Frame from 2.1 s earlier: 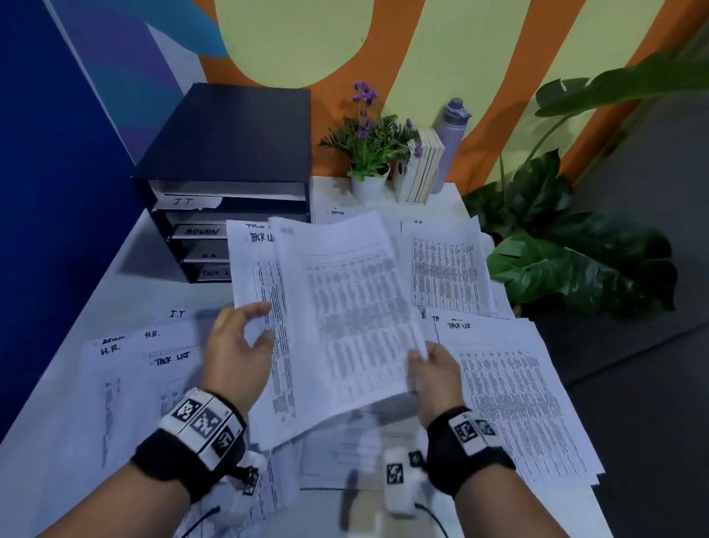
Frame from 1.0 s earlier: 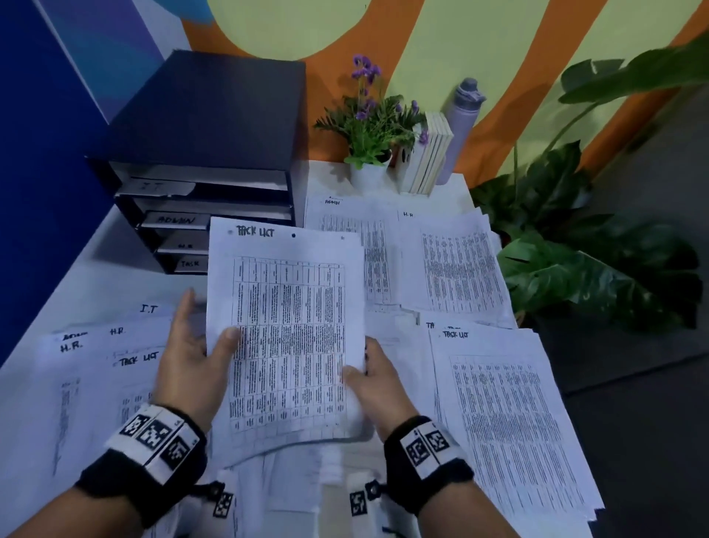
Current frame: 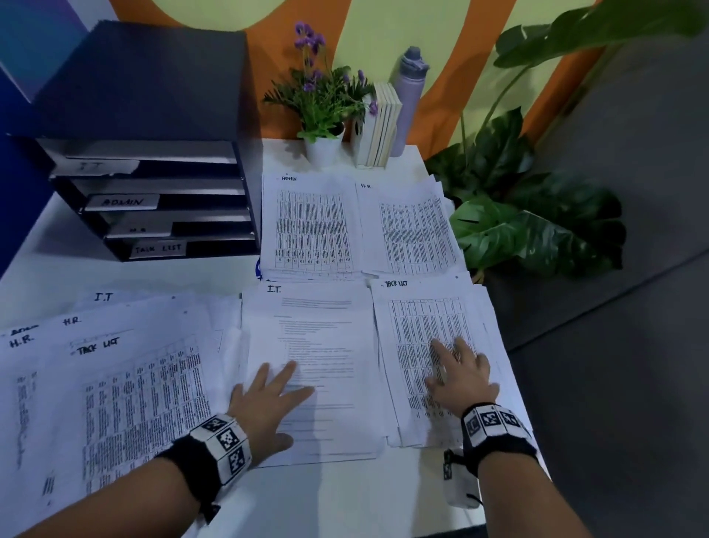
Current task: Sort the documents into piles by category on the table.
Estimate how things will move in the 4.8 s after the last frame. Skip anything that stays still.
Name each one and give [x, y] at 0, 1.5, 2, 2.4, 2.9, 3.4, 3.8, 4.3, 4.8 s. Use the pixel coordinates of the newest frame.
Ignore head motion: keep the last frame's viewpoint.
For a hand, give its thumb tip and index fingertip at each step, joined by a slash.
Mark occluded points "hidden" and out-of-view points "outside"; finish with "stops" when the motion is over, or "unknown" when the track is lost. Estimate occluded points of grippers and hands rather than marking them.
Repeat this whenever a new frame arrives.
Task List sheet: [138, 416] [120, 445] [141, 415] [247, 368] [432, 351] [438, 337] stops
H.R. table sheets: [24, 410] [24, 410] [63, 377] [144, 362] [258, 342] [309, 326] [317, 317] [310, 302] [304, 305]
left hand: [292, 435]/[312, 383] [20, 453]/[20, 444] [48, 425]/[52, 411] [68, 393]/[80, 378] [181, 366]/[178, 348] [247, 335]/[238, 323] [243, 341]/[233, 335] [222, 316]/[223, 323] [235, 321]/[234, 312]
right hand: [429, 377]/[433, 341] [199, 411]/[207, 381] [212, 407]/[212, 390] [318, 369]/[310, 349] [490, 371]/[497, 348] [360, 342]/[371, 355] [381, 333]/[387, 340] [363, 330]/[376, 340] [354, 326]/[353, 324]

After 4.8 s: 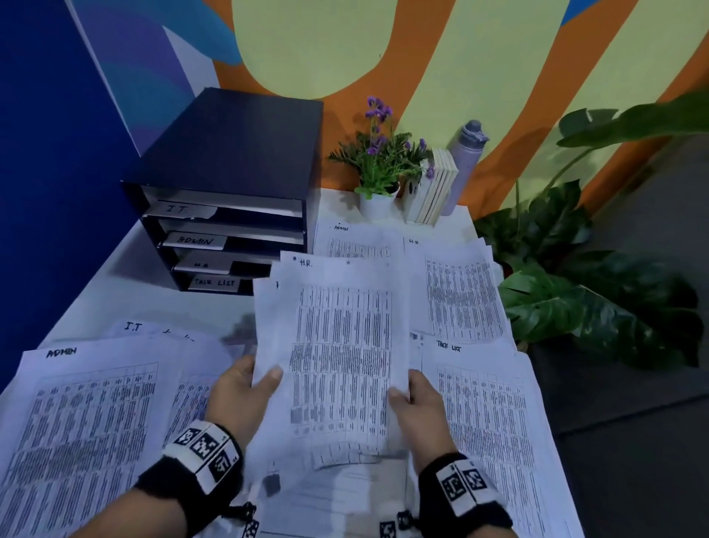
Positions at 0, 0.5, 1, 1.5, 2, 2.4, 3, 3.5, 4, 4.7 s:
H.R. table sheets: [341, 357] [400, 307] [452, 293] [448, 287] stops
Admin table sheet: [266, 327] [295, 363] [306, 365] [383, 297] [357, 277] stops
Admin table sheets: [83, 444] [83, 444] [83, 444] [83, 444] [83, 444] [107, 444] [162, 467] [196, 467] [179, 470] [237, 389]
I.T. table sheets: hidden hidden hidden hidden hidden hidden hidden [102, 412] [119, 400] [150, 348]
left hand: [277, 370]/[277, 361] [248, 361]/[253, 354] [249, 367]/[260, 356] [247, 365]/[248, 343] [153, 416]/[129, 382] [142, 436]/[96, 403] [109, 464]/[80, 417] [90, 454]/[72, 429] [117, 454]/[119, 434] [171, 398]/[171, 404]
right hand: [392, 392]/[392, 389] [459, 361]/[473, 341] [472, 321]/[480, 305] [423, 321]/[439, 299] [351, 326]/[349, 306] [252, 408]/[237, 411] [216, 442]/[228, 455] [253, 455]/[272, 438] [243, 459]/[254, 432] [291, 419]/[308, 395]

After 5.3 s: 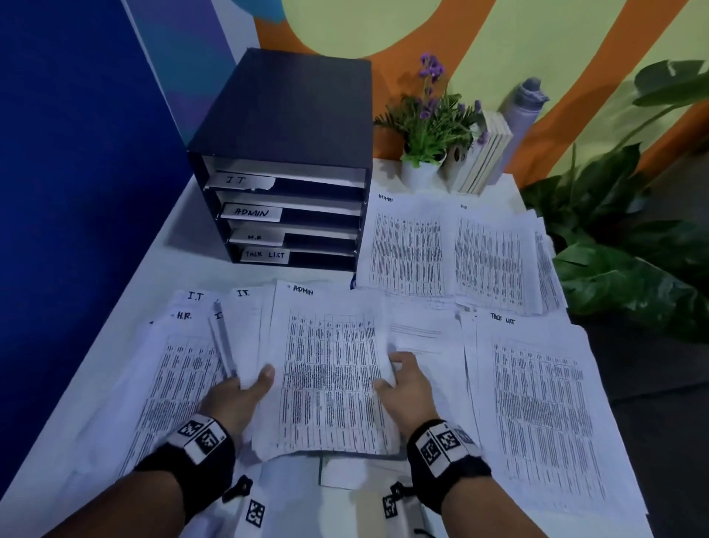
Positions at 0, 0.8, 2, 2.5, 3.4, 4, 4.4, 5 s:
Admin table sheets: [330, 372] [420, 271] [409, 257] stops
I.T. table sheets: [246, 338] [289, 366] [270, 396] [250, 418] [274, 449] [399, 416] [405, 419] [405, 419]
H.R. table sheet: hidden hidden hidden hidden [196, 373] [209, 328] [317, 296] [534, 269]
left hand: [270, 364]/[261, 393] [229, 359]/[230, 358] [194, 403]/[186, 406] [160, 412]/[129, 369] [172, 414]/[165, 388] [124, 365]/[131, 352] [259, 333]/[267, 328] [386, 433]/[393, 382]
right hand: [378, 377]/[386, 359] [479, 279]/[469, 269] [325, 356]/[347, 343] [313, 379]/[321, 366] [341, 415]/[351, 390] [465, 394]/[468, 368] [373, 396]/[372, 390] [546, 320]/[549, 319]

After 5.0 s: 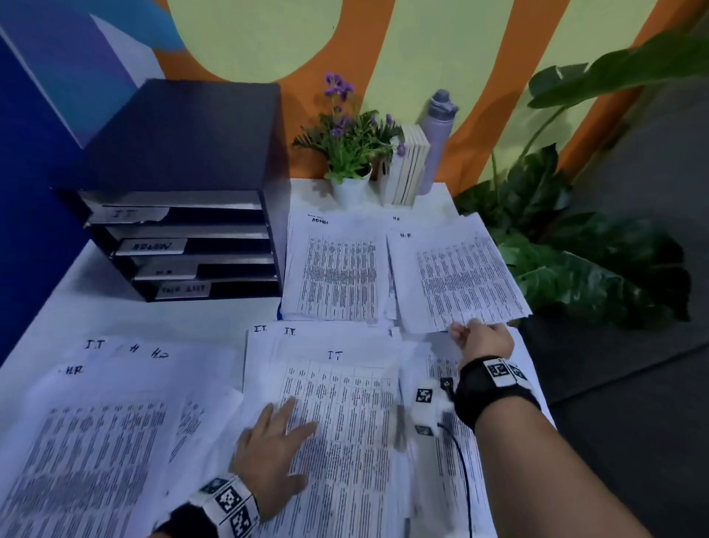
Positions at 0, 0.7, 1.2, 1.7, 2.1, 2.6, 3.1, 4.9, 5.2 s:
H.R. table sheet: [456, 275] [437, 272] [437, 272] [437, 272] [437, 272] [437, 272] [437, 272] hidden hidden
H.R. table sheets: [94, 455] [94, 455] [170, 482] [211, 464] [202, 459] [205, 448] [221, 446] [400, 289] [435, 264]
Task List sheets: hidden hidden hidden hidden hidden [45, 412] [145, 469] stops
left hand: [311, 473]/[319, 414] [181, 429]/[170, 385] outside/[111, 465] [46, 483]/[48, 457] [43, 487]/[20, 505] [63, 486]/[57, 450] [68, 474]/[51, 430] [170, 436]/[130, 386] [179, 449]/[144, 392]
right hand: [473, 326]/[475, 325] [353, 358]/[352, 346] [182, 483]/[194, 468] [223, 458]/[241, 445] [254, 442]/[262, 435] [250, 440]/[249, 428] [271, 437]/[293, 392] [413, 349]/[413, 350] [450, 302]/[444, 321]

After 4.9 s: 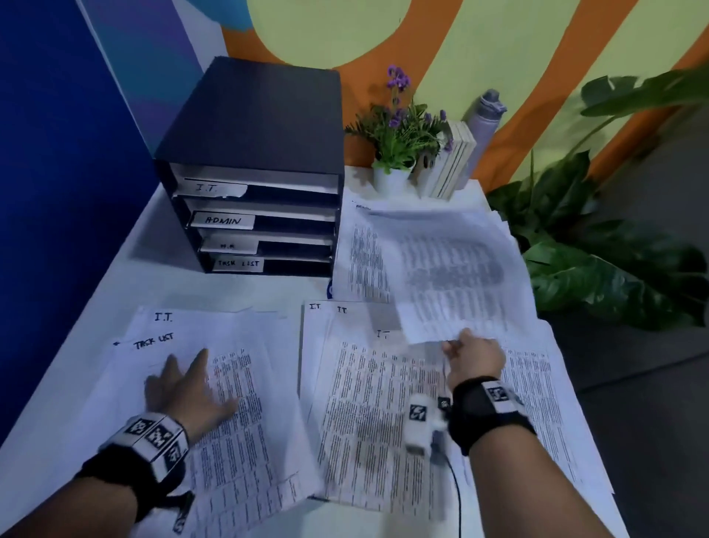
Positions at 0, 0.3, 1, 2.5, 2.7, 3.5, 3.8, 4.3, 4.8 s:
H.R. table sheets: [456, 277] [486, 257] [475, 268] stops
Task List sheets: [211, 422] [211, 422] [222, 417] [248, 406] [248, 398] [269, 403] [270, 403] [442, 379] [517, 396]
I.T. table sheet: [194, 324] [194, 324] [194, 324] [170, 314] [169, 303] [164, 294] [182, 323] [327, 370] [396, 391]
left hand: [240, 396]/[199, 349] [244, 408]/[208, 356] [202, 431]/[158, 390] [145, 444]/[142, 420] [152, 432]/[143, 415] [147, 415]/[153, 399] [191, 394]/[198, 391] [294, 377]/[304, 368] [375, 422]/[372, 362]
right hand: [463, 333]/[465, 334] [496, 292]/[489, 310] [290, 387]/[296, 378] [311, 413]/[314, 401] [299, 400]/[302, 398] [319, 421]/[318, 402] [331, 412]/[324, 397] [510, 386]/[516, 368] [511, 400]/[509, 364]

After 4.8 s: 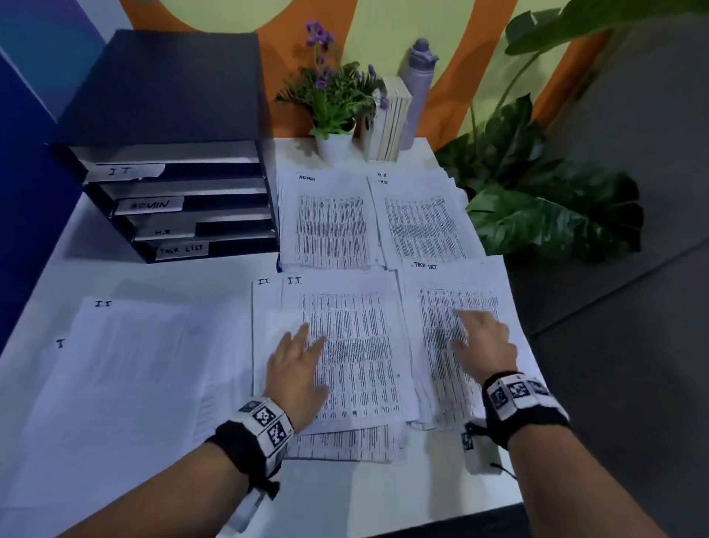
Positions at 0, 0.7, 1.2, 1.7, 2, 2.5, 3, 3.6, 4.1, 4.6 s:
I.T. table sheet: [346, 349] [341, 364] [341, 364] [341, 364] [341, 364] [341, 364] hidden hidden hidden hidden
faintly printed I.T. sheets: [144, 388] [144, 388] [126, 418] [140, 411] [150, 402] [164, 385] [300, 371] [311, 363] [311, 363] hidden
I.T. text sheets: hidden hidden hidden [14, 389] [14, 389] [14, 389] [14, 389] [143, 415] [163, 402] [251, 384]
Admin table sheet: hidden hidden hidden hidden hidden hidden hidden hidden [84, 401] [138, 403]
left hand: [327, 381]/[320, 326] [199, 386]/[173, 348] [131, 463]/[90, 407] [110, 419]/[99, 434] [103, 409]/[108, 398] [102, 392]/[106, 399] [126, 435]/[72, 388] [97, 424]/[90, 398] [80, 405]/[84, 407] [52, 415]/[55, 415]
right hand: [457, 342]/[455, 310] [320, 344]/[308, 336] [211, 399]/[220, 383] [228, 366]/[237, 362] [248, 361]/[246, 369] [255, 356]/[252, 349] [361, 342]/[365, 313] [223, 370]/[252, 348] [262, 362]/[260, 363] [351, 346]/[340, 337]

